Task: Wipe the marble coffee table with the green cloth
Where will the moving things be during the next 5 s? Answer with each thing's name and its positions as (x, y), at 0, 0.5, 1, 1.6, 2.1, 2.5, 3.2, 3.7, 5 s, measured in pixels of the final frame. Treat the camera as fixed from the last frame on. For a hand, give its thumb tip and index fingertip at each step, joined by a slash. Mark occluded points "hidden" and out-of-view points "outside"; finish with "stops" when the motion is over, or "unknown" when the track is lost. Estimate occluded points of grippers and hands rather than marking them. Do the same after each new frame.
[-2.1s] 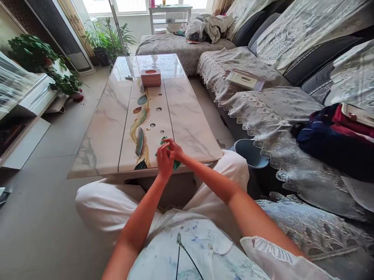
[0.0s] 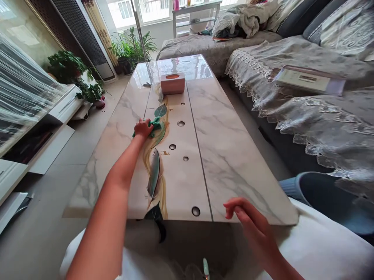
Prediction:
green cloth: (151, 127) (137, 192) (146, 124) (119, 178) (127, 129) (99, 194) (150, 130) (185, 209) (233, 244)
left hand: (152, 126)/(150, 124) (131, 187)/(134, 184) (143, 122)/(142, 120) (118, 169)/(120, 167) (122, 125)/(120, 124) (92, 192)/(94, 188) (153, 121)/(147, 121) (187, 209)/(184, 202) (230, 226)/(223, 217)
right hand: (236, 206)/(228, 212) (230, 214)/(222, 219) (243, 203)/(240, 204) (246, 215)/(240, 224) unknown

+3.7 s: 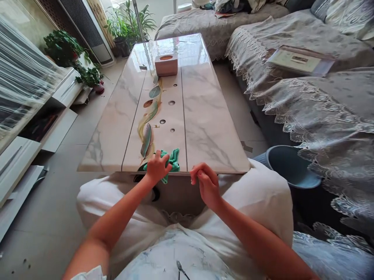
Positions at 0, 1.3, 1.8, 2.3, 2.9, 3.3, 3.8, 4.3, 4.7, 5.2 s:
green cloth: (167, 163) (196, 178) (197, 120) (187, 141) (199, 93) (212, 127) (216, 113) (220, 110) (233, 162) (126, 160)
left hand: (168, 162)/(167, 159) (195, 168)/(193, 165) (197, 113)/(194, 111) (188, 149)/(191, 140) (144, 133)/(148, 132) (151, 137)/(157, 137) (168, 146)/(172, 145) (166, 161)/(171, 161) (123, 207)/(133, 202) (77, 214)/(86, 208)
right hand: (196, 170)/(190, 174) (216, 161)/(210, 163) (206, 143)/(203, 136) (186, 148)/(185, 137) (198, 93)/(199, 91) (212, 127)/(211, 126) (218, 111)/(217, 107) (223, 110)/(223, 107) (235, 164)/(238, 159) (119, 162)/(121, 158)

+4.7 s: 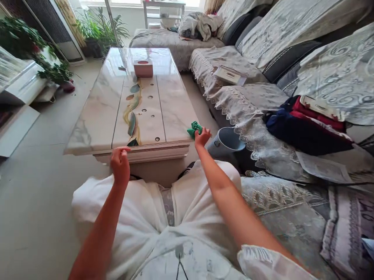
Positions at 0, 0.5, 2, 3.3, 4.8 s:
green cloth: (195, 130) (114, 138) (84, 147) (93, 148) (100, 154)
left hand: (124, 151)/(130, 150) (89, 156)/(95, 153) (167, 187)/(162, 186) (171, 192)/(171, 195) unknown
right hand: (196, 130)/(198, 128) (108, 140)/(109, 137) (85, 151)/(80, 152) (96, 151)/(91, 147) (102, 159)/(103, 163)

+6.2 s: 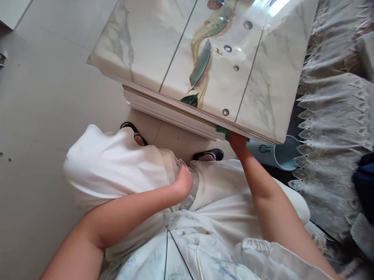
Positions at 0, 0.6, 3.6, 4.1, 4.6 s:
green cloth: hidden (185, 117) hidden hidden (210, 138)

